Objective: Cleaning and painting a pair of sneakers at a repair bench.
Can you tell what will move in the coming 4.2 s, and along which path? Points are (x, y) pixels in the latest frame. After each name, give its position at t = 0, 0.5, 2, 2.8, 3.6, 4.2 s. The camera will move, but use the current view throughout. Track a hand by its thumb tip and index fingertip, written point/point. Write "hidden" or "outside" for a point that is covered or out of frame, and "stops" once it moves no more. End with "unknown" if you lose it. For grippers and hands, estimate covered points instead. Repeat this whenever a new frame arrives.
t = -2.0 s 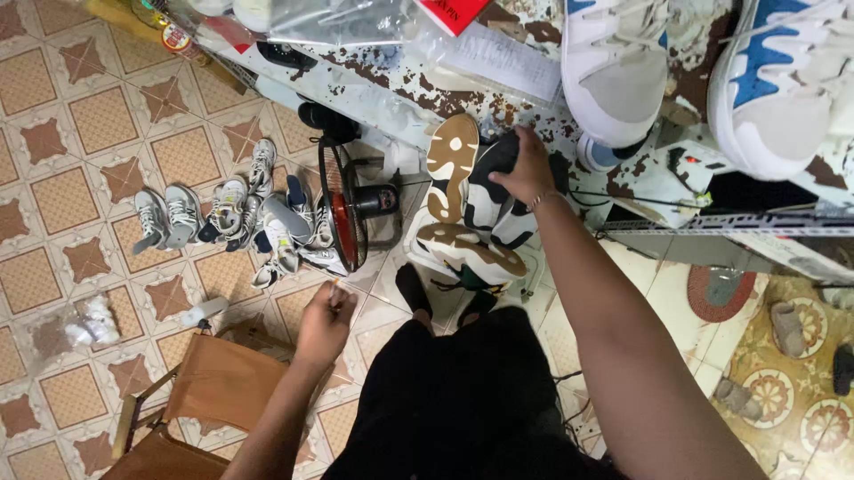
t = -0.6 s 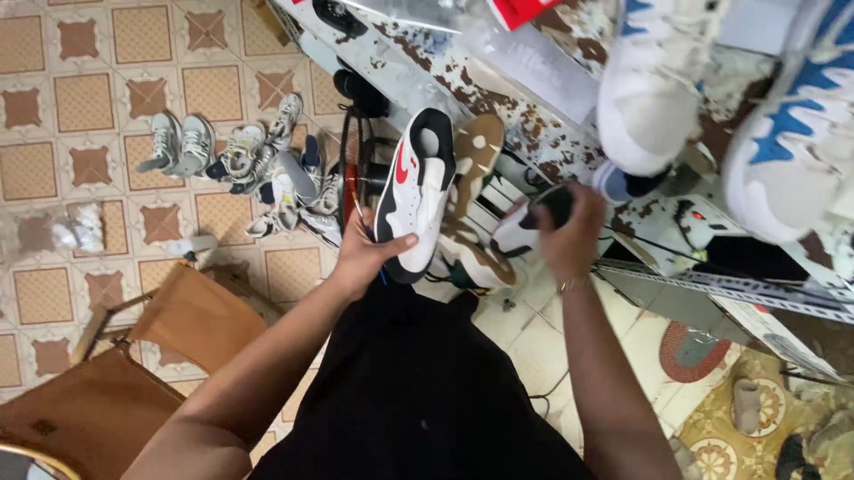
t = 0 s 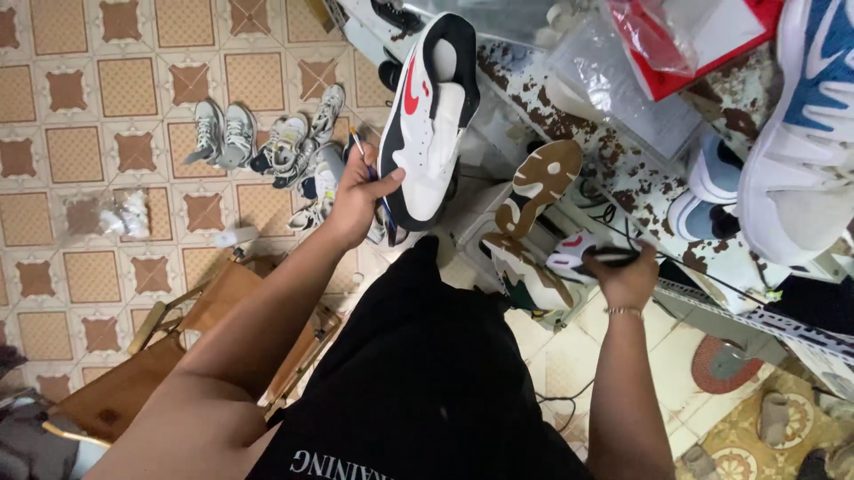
white and black sneaker with red swoosh: (428, 127) (423, 116) (353, 209) (387, 413) (396, 466) (365, 466)
white and black sneaker with red swoosh: (587, 257) (612, 276) (510, 60) stops
thin blue paintbrush: (367, 165) (350, 153) hidden (277, 380) outside outside
left hand: (404, 173)/(376, 165) (394, 173)/(360, 157) (281, 260)/(212, 234) (366, 393)/(295, 411) outside outside
right hand: (587, 256)/(637, 242) (601, 310)/(650, 319) (362, 228)/(370, 185) (416, 375)/(399, 341) (425, 419)/(408, 397) (401, 420)/(385, 394)

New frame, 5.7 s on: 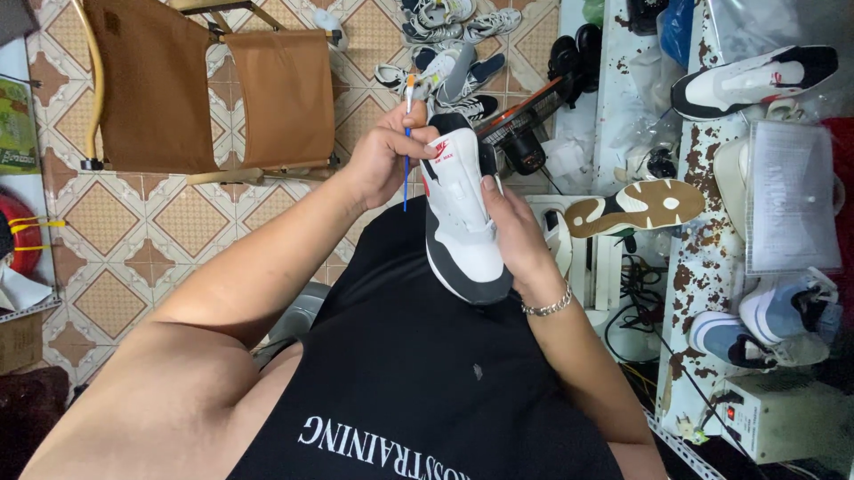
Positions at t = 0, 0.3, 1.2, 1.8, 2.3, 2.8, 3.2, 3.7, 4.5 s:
white and black sneaker with red swoosh: (463, 209) (465, 210) (529, 186) (625, 265) outside outside outside outside outside
thin blue paintbrush: (407, 137) (410, 150) (483, 97) hidden hidden hidden hidden hidden outside
left hand: (429, 156)/(408, 129) (430, 156)/(407, 137) (517, 146)/(485, 121) (610, 272)/(636, 245) outside outside outside outside outside
right hand: (489, 178)/(461, 182) (484, 186)/(460, 189) (539, 191)/(551, 153) (604, 286)/(622, 287) outside outside outside outside outside

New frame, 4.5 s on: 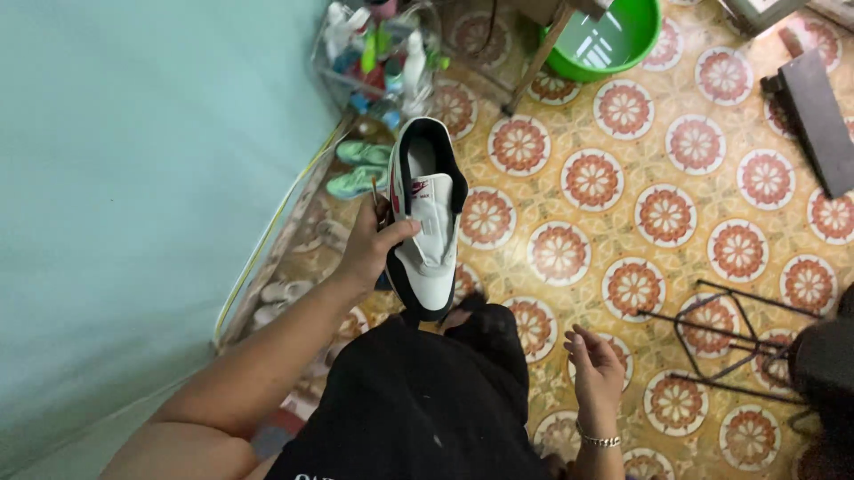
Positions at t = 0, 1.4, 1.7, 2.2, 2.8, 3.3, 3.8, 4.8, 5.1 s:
white and black sneaker with red swoosh: (426, 220) outside outside outside outside outside outside outside outside
thin blue paintbrush: (376, 207) outside outside outside outside outside outside outside outside
left hand: (413, 222)/(398, 207) outside outside outside outside outside outside outside outside
right hand: (578, 338)/(577, 329) outside outside outside outside outside outside outside outside

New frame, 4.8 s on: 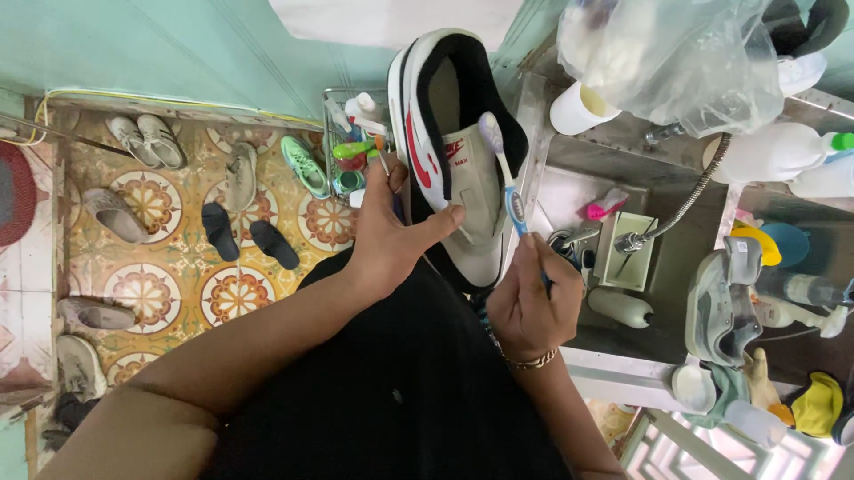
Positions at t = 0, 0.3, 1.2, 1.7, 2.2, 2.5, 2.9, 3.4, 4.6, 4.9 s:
white and black sneaker with red swoosh: (456, 160) (423, 159) (160, 355) outside outside outside outside outside outside outside
thin blue paintbrush: (386, 165) (355, 157) (132, 367) hidden hidden hidden hidden hidden outside outside
blue and white toothbrush: (512, 197) (520, 233) hidden hidden hidden hidden hidden hidden hidden hidden
left hand: (457, 214)/(421, 166) (430, 202)/(398, 159) (166, 353)/(151, 336) outside outside outside outside outside outside outside
right hand: (526, 250)/(529, 239) (534, 275)/(538, 266) unknown

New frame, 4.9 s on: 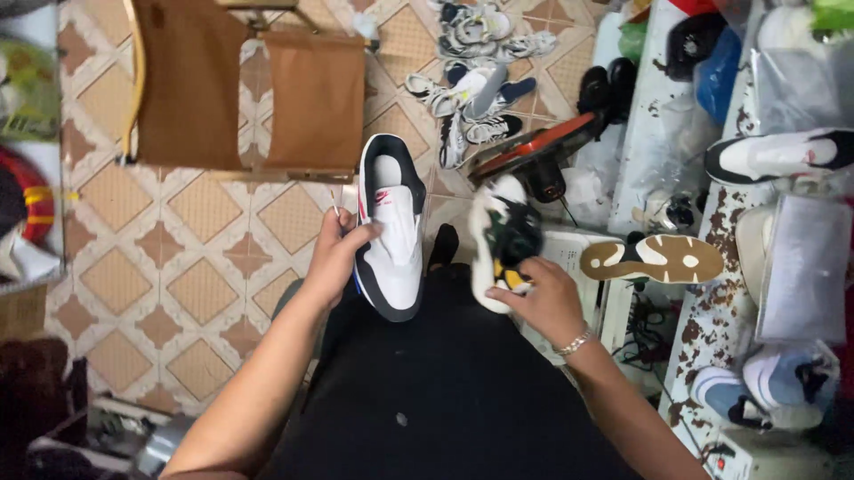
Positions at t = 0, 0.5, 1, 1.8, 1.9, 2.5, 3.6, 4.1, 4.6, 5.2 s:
white and black sneaker with red swoosh: (390, 227) (367, 106) (418, 62) outside outside (581, 79) outside stops
thin blue paintbrush: (339, 221) (327, 80) (377, 46) (410, 79) (384, 93) (362, 124) hidden (359, 99) (264, 198) hidden
cream and green gum-soled sneaker: (503, 243) (490, 123) (561, 79) stops
cream and green gum-soled sneaker: (651, 260) (651, 260) (651, 260) (651, 260) (651, 260) (651, 260) (658, 263) (640, 220) outside outside
left hand: (376, 225)/(355, 221) (350, 110)/(350, 93) (405, 73)/(398, 64) (440, 99)/(426, 88) (414, 115)/(400, 104) (385, 141)/(369, 144) (326, 158)/(311, 152) (370, 115)/(361, 116) (299, 206)/(281, 208) (322, 162)/(307, 161)
right hand: (490, 291)/(523, 273) (482, 126)/(505, 122) (524, 47)/(533, 41) (596, 17)/(611, 9) outside (575, 94)/(582, 92) (686, 215)/(723, 276) (646, 174)/(705, 208) outside (511, 192)/(509, 187)

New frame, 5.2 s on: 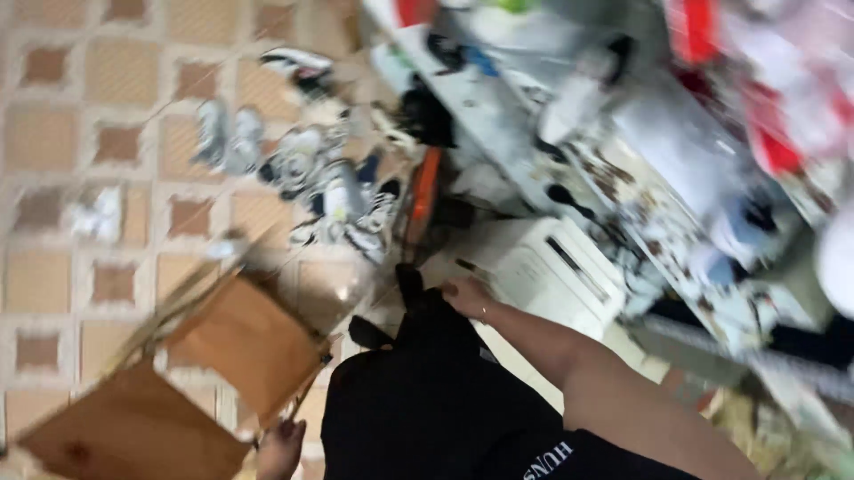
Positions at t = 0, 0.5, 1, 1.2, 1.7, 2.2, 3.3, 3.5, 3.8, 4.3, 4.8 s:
thin blue paintbrush: hidden hidden (385, 386) (374, 411) (386, 402) hidden (696, 430) (669, 386) (648, 351) (575, 356) (505, 362)
white and blue laced sneaker: hidden hidden hidden hidden (728, 223) (802, 205) (651, 399) (647, 426) (645, 383) (601, 315) (592, 307)
left hand: (306, 421)/(295, 430) (276, 380)/(257, 380) (396, 402)/(381, 396) (387, 427)/(369, 418) (401, 415)/(385, 414) (395, 412)/(378, 413) (681, 410)/(693, 404) (660, 420)/(669, 411) (648, 384)/(640, 369) (559, 329)/(555, 320) (519, 375)/(509, 385)
right hand: (447, 292)/(443, 286) (566, 372)/(585, 357) (581, 368)/(592, 350) (598, 377)/(599, 360) (695, 324)/(709, 320) (845, 304)/(824, 285) (705, 477)/(687, 434) outside/(663, 463) (665, 419)/(693, 408) (619, 333)/(644, 320) (611, 318)/(633, 308)

